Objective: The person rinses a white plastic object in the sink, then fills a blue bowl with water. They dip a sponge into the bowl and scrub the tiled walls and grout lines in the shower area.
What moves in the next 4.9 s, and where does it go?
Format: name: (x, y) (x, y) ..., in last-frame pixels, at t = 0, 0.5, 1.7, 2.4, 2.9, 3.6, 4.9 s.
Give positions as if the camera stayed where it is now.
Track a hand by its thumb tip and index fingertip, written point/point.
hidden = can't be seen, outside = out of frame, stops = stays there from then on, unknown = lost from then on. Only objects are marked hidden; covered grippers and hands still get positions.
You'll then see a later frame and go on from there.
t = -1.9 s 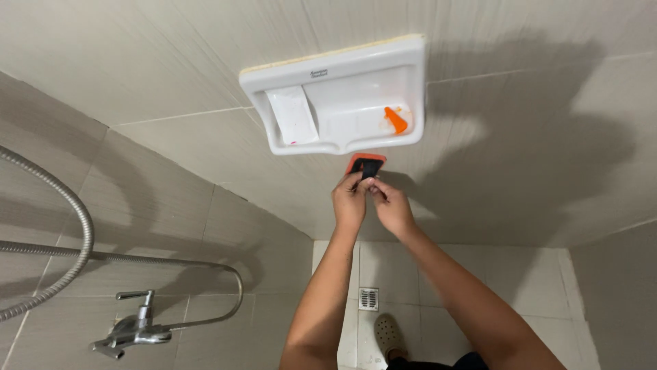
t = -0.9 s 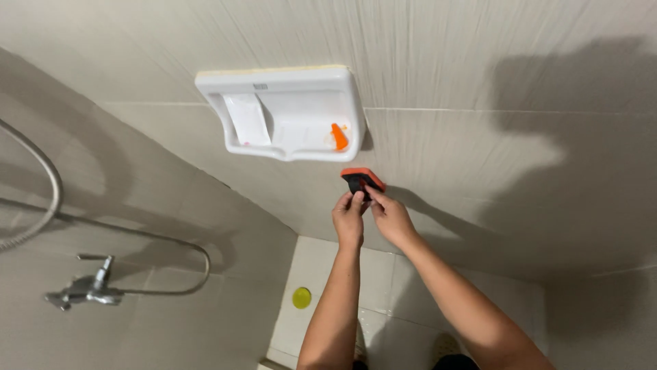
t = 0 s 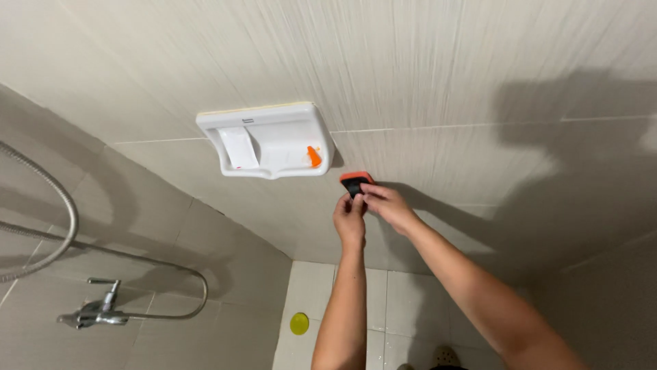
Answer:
orange scrub sponge with black handle: (355, 183) (354, 153) (416, 140) (431, 178) (467, 164) (491, 185) (534, 192)
left hand: (362, 193)/(358, 190) (358, 167)/(348, 160) (416, 155)/(400, 142) (431, 189)/(417, 181) (456, 179)/(451, 172) (479, 197)/(479, 194) (521, 201)/(518, 199)
right hand: (361, 196)/(361, 185) (364, 167)/(362, 153) (429, 167)/(421, 141) (459, 190)/(445, 172) (508, 180)/(491, 156) (525, 202)/(513, 177) (566, 201)/(553, 186)

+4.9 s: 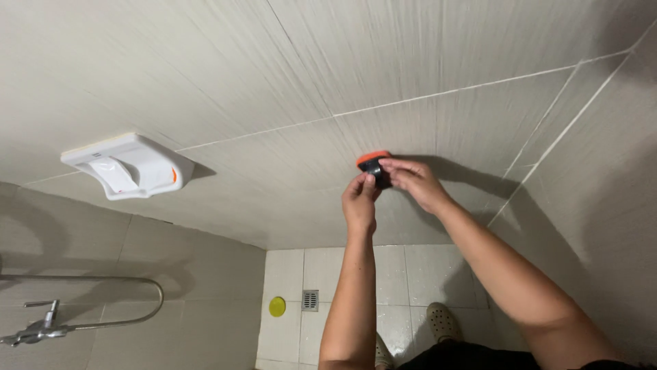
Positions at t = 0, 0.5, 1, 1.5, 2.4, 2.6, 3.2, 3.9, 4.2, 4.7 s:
orange scrub sponge with black handle: (374, 165) (380, 131) (401, 168) (401, 140) (431, 164) (431, 164) (445, 110) (456, 157) (454, 132) (468, 117)
left hand: (370, 175)/(371, 173) (373, 145)/(372, 138) (397, 178)/(397, 178) (396, 151)/(395, 148) (427, 175)/(427, 174) (427, 171)/(427, 173) (440, 127)/(441, 126) (457, 164)/(456, 167) (452, 145)/(453, 146) (465, 130)/(466, 131)
right hand: (391, 172)/(383, 159) (399, 146)/(394, 128) (416, 175)/(410, 167) (422, 149)/(415, 137) (446, 166)/(439, 160) (444, 166)/(439, 160) (445, 139)/(457, 112) (455, 173)/(464, 160) (458, 151)/(462, 137) (470, 143)/(478, 123)

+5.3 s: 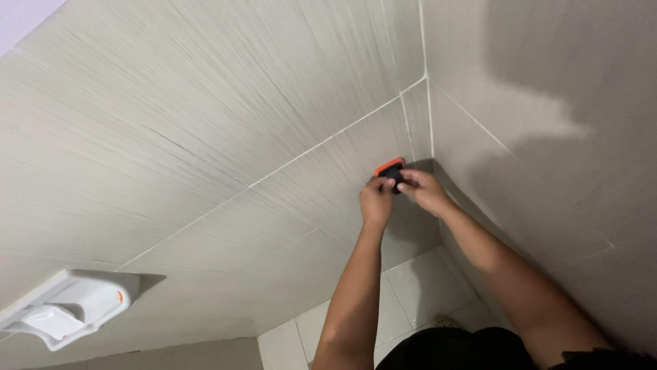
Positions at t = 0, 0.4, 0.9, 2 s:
orange scrub sponge with black handle: (390, 172) (383, 165) (369, 148) (394, 158)
left hand: (393, 179)/(392, 182) (383, 172)/(385, 173) (368, 157)/(368, 156) (389, 157)/(394, 165)
right hand: (396, 186)/(396, 172) (391, 178)/(391, 164) (393, 145)/(381, 144) (412, 153)/(402, 157)

